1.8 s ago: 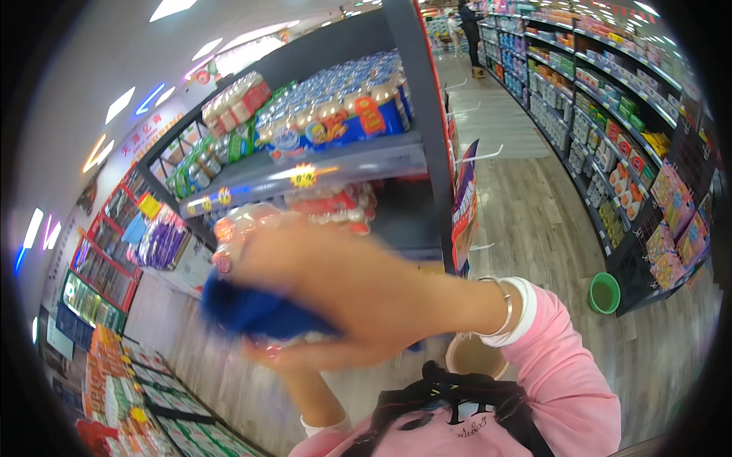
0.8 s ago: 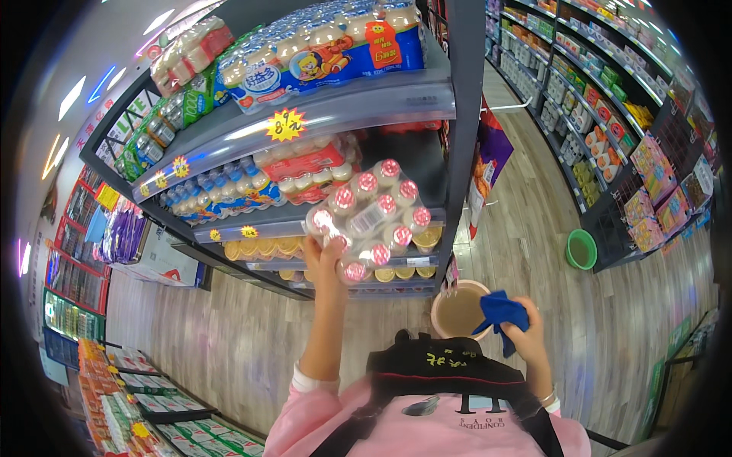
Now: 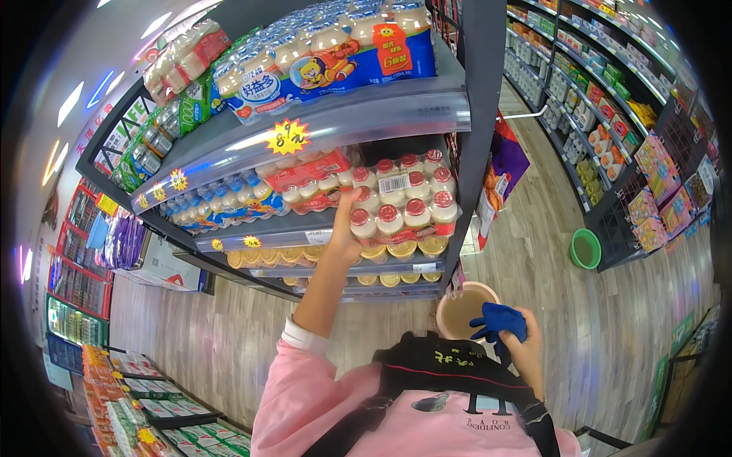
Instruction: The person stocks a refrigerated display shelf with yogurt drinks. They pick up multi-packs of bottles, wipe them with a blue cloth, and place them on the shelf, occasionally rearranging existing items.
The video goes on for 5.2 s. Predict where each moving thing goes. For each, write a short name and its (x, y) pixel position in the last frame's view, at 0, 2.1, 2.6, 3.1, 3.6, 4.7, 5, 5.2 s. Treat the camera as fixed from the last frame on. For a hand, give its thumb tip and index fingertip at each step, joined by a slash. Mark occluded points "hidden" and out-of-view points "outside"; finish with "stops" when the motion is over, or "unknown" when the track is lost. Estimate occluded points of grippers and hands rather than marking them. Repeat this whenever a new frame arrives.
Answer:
blue cloth: (500, 324) (485, 334) (480, 332) (476, 327) (484, 328) (452, 304) (430, 307) (418, 290)
red-capped yogurt drink multi-pack: (403, 199) (415, 162) (413, 163) (415, 163) (421, 167) (407, 170) stops
red-capped yogurt drink multi-pack: (186, 61) (186, 61) (186, 61) (186, 61) (186, 61) (195, 56) (158, 69) (113, 119)
left hand: (356, 188)/(372, 185) (418, 178)/(419, 141) (376, 178)/(380, 150) (402, 181)/(393, 150) (435, 180)/(422, 137) (183, 88)/(174, 39) (164, 100)/(134, 74) (131, 153)/(82, 159)
right hand: (503, 334)/(509, 314) (488, 345)/(494, 326) (486, 343)/(491, 323) (480, 338)/(486, 318) (487, 338)/(493, 318) (458, 313)/(464, 293) (435, 316)/(443, 297) (428, 283)/(426, 261)

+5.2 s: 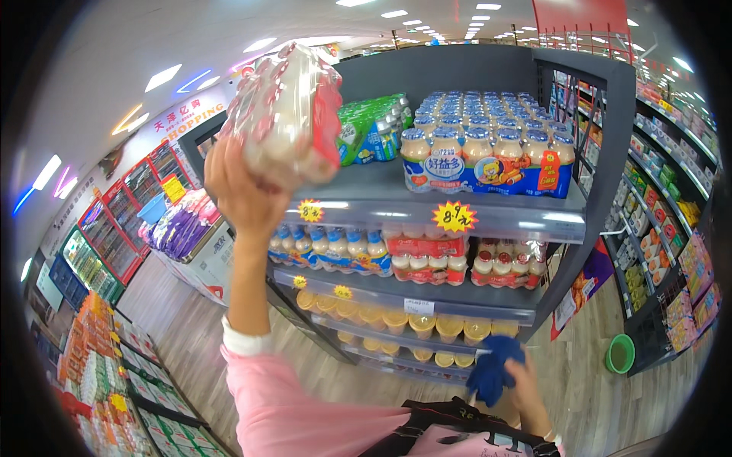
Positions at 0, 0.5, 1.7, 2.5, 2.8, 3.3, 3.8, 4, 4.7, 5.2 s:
blue cloth: (494, 368) (402, 372) (503, 382) (548, 405) (461, 426) (562, 372) (564, 329) (549, 326) (501, 303) (518, 409)
red-capped yogurt drink multi-pack: (284, 118) (495, 392) (502, 437) (504, 365) (518, 381) (503, 390) (497, 307) (502, 275) (508, 251) (520, 251)
left hand: (284, 162)/(237, 135) outside (458, 410)/(489, 408) (439, 382)/(474, 359) (491, 432)/(478, 369) (479, 413)/(451, 367) (452, 335)/(451, 304) (451, 289)/(463, 275) (493, 271)/(471, 245) (511, 265)/(487, 233)
right hand: (507, 362)/(505, 344) (532, 372)/(499, 355) (493, 419)/(476, 394) (559, 406)/(528, 383) (553, 397)/(539, 380) (539, 394)/(538, 371) (554, 336)/(550, 316) (557, 311)/(534, 295) (527, 276)/(513, 277) (540, 401)/(534, 399)

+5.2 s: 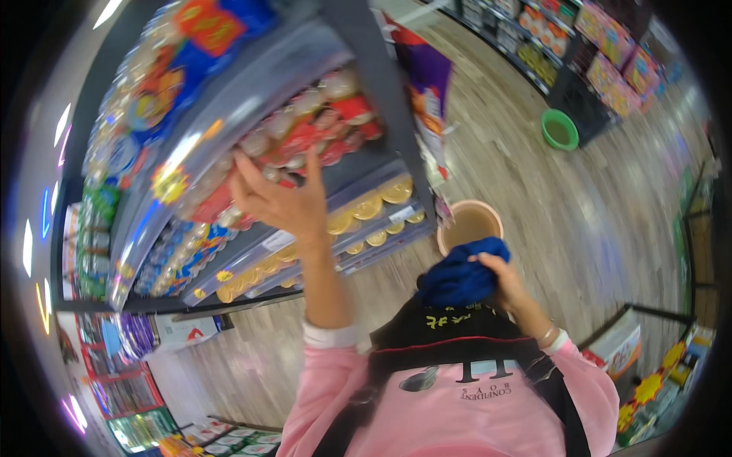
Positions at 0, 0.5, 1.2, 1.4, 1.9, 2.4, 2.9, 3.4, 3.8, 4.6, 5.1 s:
blue cloth: (462, 274) (580, 296) (566, 295) (559, 296) (556, 297) (384, 297) (352, 173) (312, 206) (362, 173) (391, 131) (299, 241)
red-capped yogurt drink multi-pack: (307, 126) (305, 123) (306, 109) (309, 106) (301, 122) stops
left hand: (312, 146)/(238, 151) (334, 129)/(278, 95) (335, 116)/(284, 87) (336, 118)/(284, 86) (348, 200)/(313, 180) (368, 298)/(364, 273) (248, 275)/(239, 267) (246, 265)/(243, 266) (247, 264)/(243, 264) (249, 265)/(246, 263) (257, 315)/(250, 309)
right hand: (481, 254)/(474, 252) (601, 289)/(594, 287) (595, 291)/(590, 287) (592, 296)/(587, 292) (567, 281)/(567, 272) (391, 318)/(379, 257) (356, 185)/(357, 160) (325, 216)/(321, 194) (378, 162)/(374, 153) (417, 157)/(391, 138) (313, 260)/(290, 238)

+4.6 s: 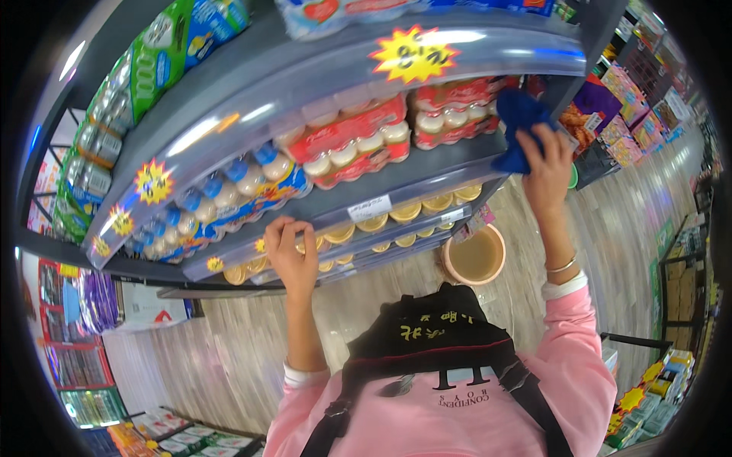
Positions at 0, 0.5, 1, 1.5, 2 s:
blue cloth: (522, 128) (384, 213) (414, 206) (307, 240) (175, 306)
left hand: (308, 230)/(304, 227) (296, 297)/(288, 288) (281, 337)/(276, 332) (279, 341)/(280, 336) (244, 351)/(247, 349)
right hand: (534, 156)/(524, 134) (390, 237)/(378, 206) (434, 226)/(415, 191) (326, 257)/(296, 231) (182, 301)/(164, 289)

